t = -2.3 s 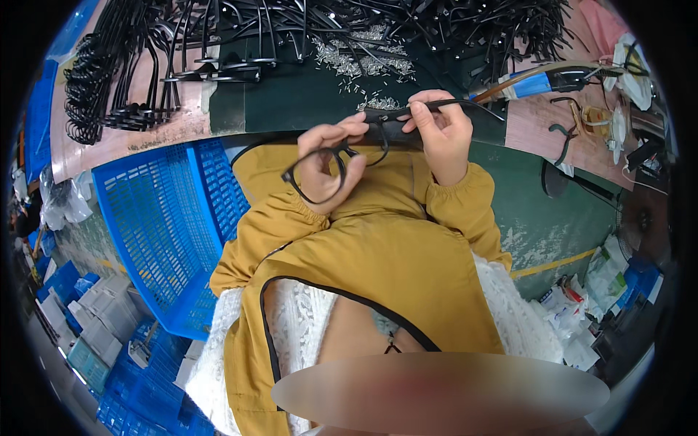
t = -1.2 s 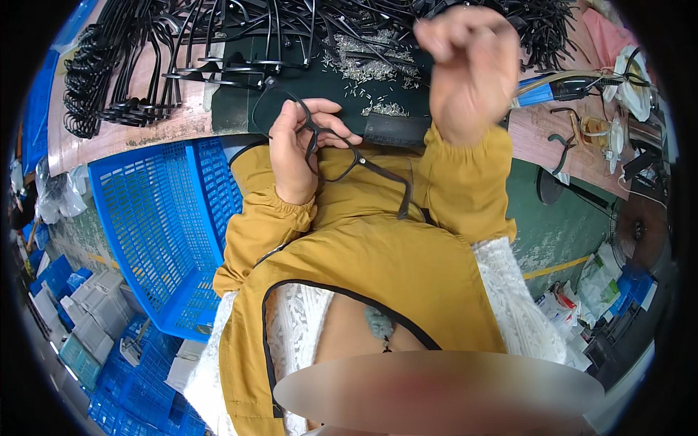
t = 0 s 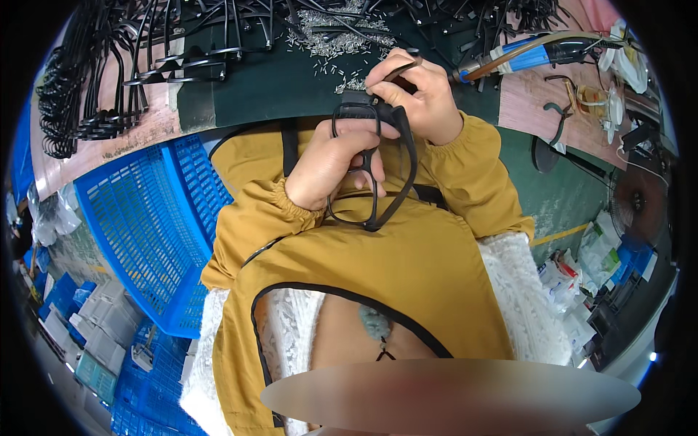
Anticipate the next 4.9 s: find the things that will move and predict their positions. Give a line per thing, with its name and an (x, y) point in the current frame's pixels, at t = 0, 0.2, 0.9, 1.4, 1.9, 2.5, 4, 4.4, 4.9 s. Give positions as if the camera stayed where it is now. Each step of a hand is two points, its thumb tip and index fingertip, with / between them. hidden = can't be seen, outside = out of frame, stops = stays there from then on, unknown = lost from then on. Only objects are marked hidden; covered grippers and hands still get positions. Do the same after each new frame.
black eyeglass frame: (362, 166) (359, 163) (332, 144) (367, 172) (364, 172) (359, 151) (201, 160) (154, 81) hidden
blue and black electric screwdriver: (526, 54) (526, 54) (493, 36) (484, 87) (473, 52) (473, 49) (509, 56) (516, 50) (526, 54)
black eyeglass temple arm: (411, 169) (380, 180) (283, 166) (320, 172) (344, 177) (389, 170) hidden hidden hidden
black eyeglass temple arm: (398, 72) (382, 74) (249, 59) (320, 79) (351, 91) (428, 191) hidden hidden hidden
left hand: (370, 136)/(392, 135) (361, 124)/(382, 116) (327, 113)/(352, 95) (375, 134)/(384, 132) (362, 126)/(389, 130) (366, 130)/(372, 109) (239, 147)/(228, 138) (152, 93)/(114, 83) (195, 27)/(192, 35)
right hand: (377, 86)/(375, 83) (395, 92)/(390, 81) (527, 9)/outside (510, 93)/(472, 53) (510, 37)/(464, 18) (517, 28)/(473, 10) (538, 42)/(501, 23) (538, 40)/(517, 22) (528, 42)/(517, 32)

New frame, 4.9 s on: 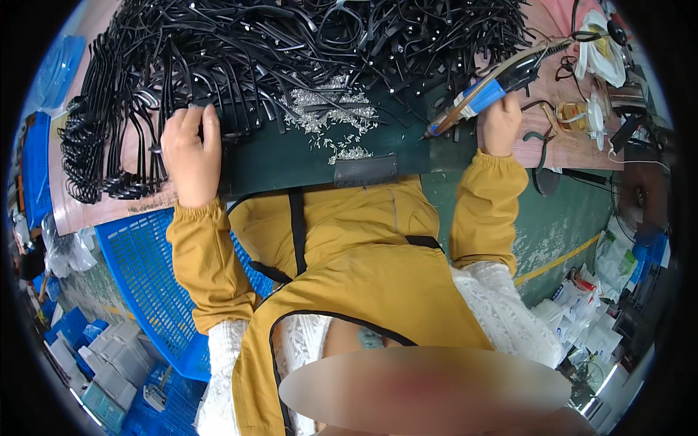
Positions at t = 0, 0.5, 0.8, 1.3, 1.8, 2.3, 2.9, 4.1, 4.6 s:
black eyeglass frame: hidden hidden (254, 60) (319, 209) (330, 215) (282, 186) (349, 222) (311, 192) (365, 226)
blue and black electric screwdriver: (484, 96) (484, 96) (484, 96) (484, 96) (484, 96) (484, 96) (484, 96) (476, 103) (457, 111)
black eyeglass temple arm: hidden hidden (498, 153) (417, 141) (408, 148) (361, 219) (352, 276) (305, 289) (288, 253)
black eyeglass temple arm: hidden hidden hidden hidden hidden hidden (410, 141) (248, 112) (348, 156)
left hand: (207, 108)/(205, 114) (327, 11)/(304, 8) (234, 32)/(282, 52) (346, 206)/(325, 178) (354, 209)/(330, 181) (278, 167)/(299, 162) (355, 197)/(381, 200) (305, 162)/(327, 143) (370, 193)/(383, 192)
right hand: (494, 82)/(485, 73) (475, 104)/(473, 104) (485, 142)/(488, 142) (376, 157)/(376, 148) (371, 163)/(368, 155) (274, 53)/(274, 50) (382, 153)/(380, 146) (499, 76)/(466, 56) (492, 98)/(453, 78)

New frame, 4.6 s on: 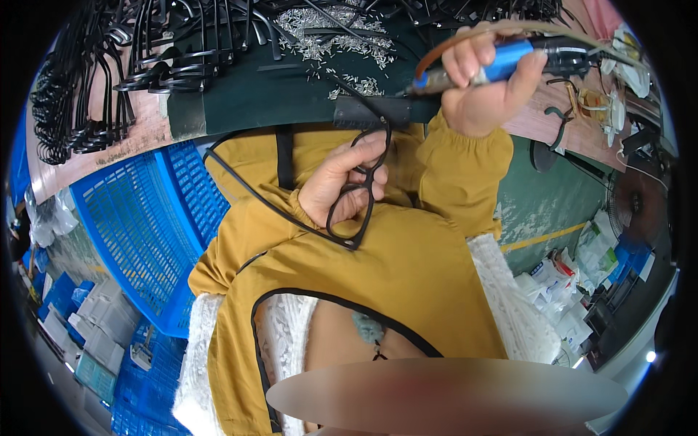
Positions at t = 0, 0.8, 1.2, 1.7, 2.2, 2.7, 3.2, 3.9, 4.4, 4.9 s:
black eyeglass frame: (368, 178) (360, 179) (346, 167) (342, 173) (129, 224) hidden hidden hidden hidden hidden
blue and black electric screwdriver: (504, 61) (500, 56) (482, 55) (454, 55) (530, 65) (523, 54) (521, 55) (528, 59) stops
black eyeglass temple arm: (273, 205) (270, 237) (429, 157) (421, 160) (171, 173) hidden hidden hidden hidden hidden
black eyeglass temple arm: (354, 94) (338, 75) (386, 255) (381, 263) (96, 169) hidden hidden hidden hidden hidden
stack of assembled black eyeglasses: (169, 74) (169, 74) (169, 74) (169, 74) (169, 74) (160, 76) (100, 117) (114, 125) stops
left hand: (377, 139)/(391, 140) (360, 126)/(393, 136) (364, 145)/(379, 129) (358, 155)/(373, 141) (138, 197)/(127, 190) (176, 76)/(161, 47) (83, 74)/(94, 83) outside outside outside
right hand: (544, 59)/(504, 24) (544, 49)/(502, 21) (523, 29)/(479, 9) (496, 40)/(448, 41) (560, 58)/(534, 40) (544, 47)/(507, 26) (538, 42)/(515, 23) (482, 22)/(500, 9) (499, 21)/(508, 16) (506, 29)/(504, 12)

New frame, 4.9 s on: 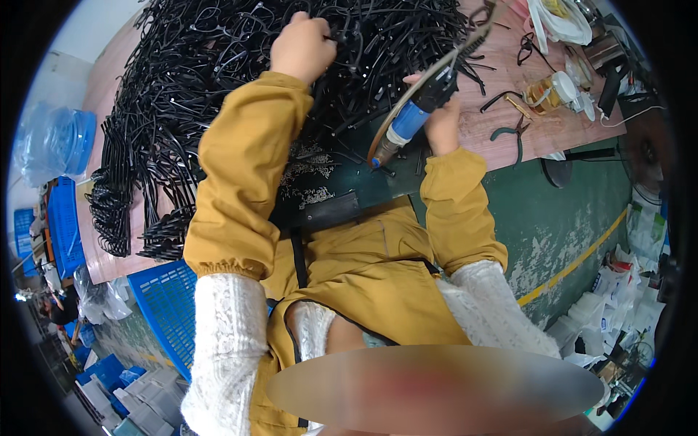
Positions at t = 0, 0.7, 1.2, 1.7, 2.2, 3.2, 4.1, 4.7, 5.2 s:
black eyeglass frame: hidden (246, 74) (195, 130) (283, 238) (310, 253) (258, 238) (329, 256) (318, 252) (301, 239)
blue and black electric screwdriver: (408, 121) (408, 121) (408, 121) (408, 121) (408, 121) (408, 121) (408, 121) (408, 121) (391, 122)
black eyeglass temple arm: hidden (438, 146) (358, 188) (348, 182) (342, 174) (324, 243) (333, 306) (329, 311) (292, 319)
black eyeglass temple arm: hidden hidden hidden hidden hidden hidden (355, 178) (314, 187) (248, 182)
left hand: (331, 43)/(322, 34) (308, 49)/(293, 46) (178, 112)/(172, 93) (297, 229)/(276, 215) (331, 248)/(307, 228) (249, 223)/(265, 214) (326, 234)/(350, 226) (316, 229)/(341, 217) (291, 216)/(313, 203)
right hand: (418, 91)/(410, 77) (444, 133)/(429, 143) (348, 189)/(344, 195) (332, 189)/(329, 187) (319, 189)/(317, 185) (236, 153)/(231, 148) (332, 192)/(330, 188) (338, 198)/(334, 189) (407, 83)/(373, 76)

